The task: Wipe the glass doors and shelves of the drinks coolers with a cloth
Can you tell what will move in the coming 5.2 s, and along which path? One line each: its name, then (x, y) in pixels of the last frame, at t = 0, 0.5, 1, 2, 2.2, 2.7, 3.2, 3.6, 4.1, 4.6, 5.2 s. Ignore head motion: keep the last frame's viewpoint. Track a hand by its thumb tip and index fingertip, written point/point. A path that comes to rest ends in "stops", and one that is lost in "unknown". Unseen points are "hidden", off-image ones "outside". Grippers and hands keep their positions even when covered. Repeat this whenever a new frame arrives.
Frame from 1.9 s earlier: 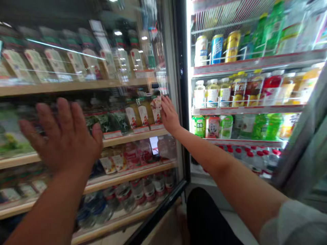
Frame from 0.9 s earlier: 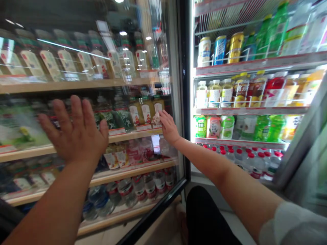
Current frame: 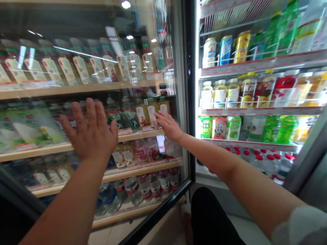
crumpled pale cloth: (155, 120) (152, 107) (156, 104) (145, 129) (155, 106) (154, 106) (145, 121) (147, 110) (140, 125) (142, 128) (146, 103)
black-framed glass cooler door: (105, 112) (98, 115) (99, 116) (101, 115) (102, 116) (103, 118) (105, 117) (105, 117) (102, 118) stops
right hand: (161, 122)/(153, 120) (160, 113)/(150, 107) (161, 112)/(151, 106) (153, 130)/(145, 128) (162, 113)/(151, 106) (160, 115)/(152, 104) (152, 125)/(141, 118) (155, 114)/(144, 105) (150, 125)/(137, 122) (150, 131)/(138, 131) (156, 108)/(142, 103)

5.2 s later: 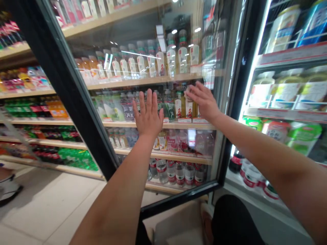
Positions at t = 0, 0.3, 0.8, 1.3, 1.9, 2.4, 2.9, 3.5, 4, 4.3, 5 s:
crumpled pale cloth: (189, 94) (182, 114) (182, 114) (191, 119) (212, 101) (204, 102) (190, 112) (184, 118) (191, 89) (181, 102) (184, 72)
black-framed glass cooler door: (154, 103) (155, 103) (155, 102) (159, 100) (160, 99) (157, 100) (156, 100) (155, 101) (154, 100) (156, 97) (154, 99)
left hand: (161, 111)/(156, 92) (162, 111)/(156, 92) (162, 110)/(156, 92) (162, 110)/(154, 93) (162, 110)/(153, 94) (161, 111)/(154, 94) (162, 111)/(155, 94) (162, 111)/(155, 94) (162, 111)/(155, 95) (164, 86)/(157, 68) (169, 76)/(165, 50)
right hand: (198, 99)/(186, 94) (187, 119)/(177, 115) (190, 117)/(178, 114) (199, 124)/(190, 121) (214, 110)/(213, 101) (207, 111)/(205, 101) (196, 118)/(187, 112) (191, 121)/(180, 118) (198, 96)/(187, 88) (190, 99)/(178, 96) (191, 78)/(180, 69)

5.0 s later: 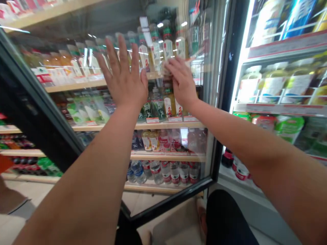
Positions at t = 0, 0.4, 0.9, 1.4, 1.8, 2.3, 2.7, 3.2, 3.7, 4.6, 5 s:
crumpled pale cloth: (168, 69) (165, 72) (158, 80) (165, 49) (156, 71) (174, 53) (177, 54) (163, 70) (157, 43) (157, 53) (160, 57)
left hand: (150, 74)/(140, 41) (144, 76)/(139, 40) (146, 77)/(140, 43) (145, 82)/(138, 43) (148, 77)/(138, 43) (144, 79)/(139, 43) (140, 78)/(136, 40) (142, 81)/(136, 44) (138, 75)/(125, 42) (130, 80)/(115, 48) (131, 81)/(115, 49)
right hand: (176, 76)/(163, 65) (172, 75)/(156, 68) (167, 79)/(152, 74) (173, 59)/(158, 49) (165, 77)/(152, 68) (182, 61)/(168, 48) (183, 62)/(168, 50) (168, 74)/(157, 63) (163, 52)/(152, 39) (161, 64)/(150, 48) (165, 69)/(155, 52)

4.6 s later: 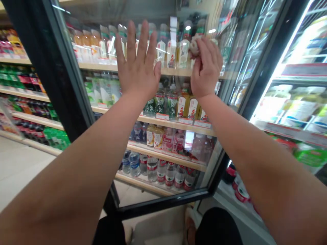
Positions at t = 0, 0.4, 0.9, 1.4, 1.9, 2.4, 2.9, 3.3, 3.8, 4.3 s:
crumpled pale cloth: (195, 46) (197, 51) (184, 67) (166, 82) (166, 86) (166, 86) (188, 82) (184, 45) (180, 67) (173, 82)
left hand: (161, 67)/(157, 31) (162, 68)/(157, 32) (161, 67)/(158, 33) (162, 66)/(160, 32) (160, 66)/(158, 31) (161, 65)/(163, 32) (161, 66)/(160, 31) (159, 66)/(157, 33) stops
right hand: (195, 58)/(189, 40) (198, 64)/(192, 45) (184, 78)/(178, 61) (173, 95)/(162, 81) (173, 95)/(161, 88) (175, 91)/(161, 85) (194, 92)/(182, 80) (187, 57)/(175, 38) (186, 75)/(173, 63) (187, 84)/(173, 75)

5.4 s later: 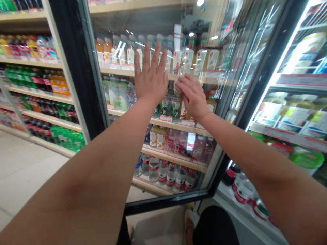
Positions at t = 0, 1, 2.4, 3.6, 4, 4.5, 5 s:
crumpled pale cloth: (178, 86) (188, 75) (175, 87) (171, 67) (164, 70) (170, 95) (198, 94)
black-framed glass cooler door: (164, 97) (165, 98) (164, 97) (166, 95) (170, 95) (173, 94) (175, 96)
left hand: (170, 75)/(169, 49) (169, 75)/(168, 49) (167, 75)/(167, 49) (161, 70)/(160, 48) (167, 77)/(167, 54) (165, 91)/(174, 80) (196, 92)/(207, 86)
right hand: (187, 89)/(175, 79) (191, 83)/(180, 75) (183, 91)/(171, 84) (178, 75)/(168, 58) (163, 69)/(155, 48) (212, 75)/(219, 59) (208, 79)/(219, 62)

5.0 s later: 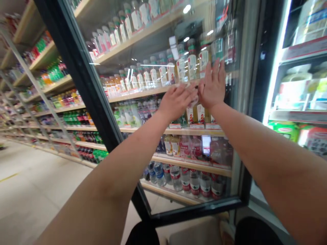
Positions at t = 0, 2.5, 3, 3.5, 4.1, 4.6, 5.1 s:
crumpled pale cloth: (192, 99) (133, 99) (166, 113) (171, 102) (185, 95) (193, 101) (173, 76)
left hand: (189, 98)/(199, 89) (134, 108)/(137, 90) (157, 112)/(166, 107) (167, 108)/(175, 98) (180, 102)/(188, 90) (184, 100)/(195, 92) (171, 89)/(179, 76)
right hand: (199, 81)/(205, 63) (198, 84)/(198, 64) (199, 84)/(197, 65) (199, 84)/(197, 65) (199, 84)/(199, 65) (199, 84)/(199, 65) (195, 86)/(195, 66)

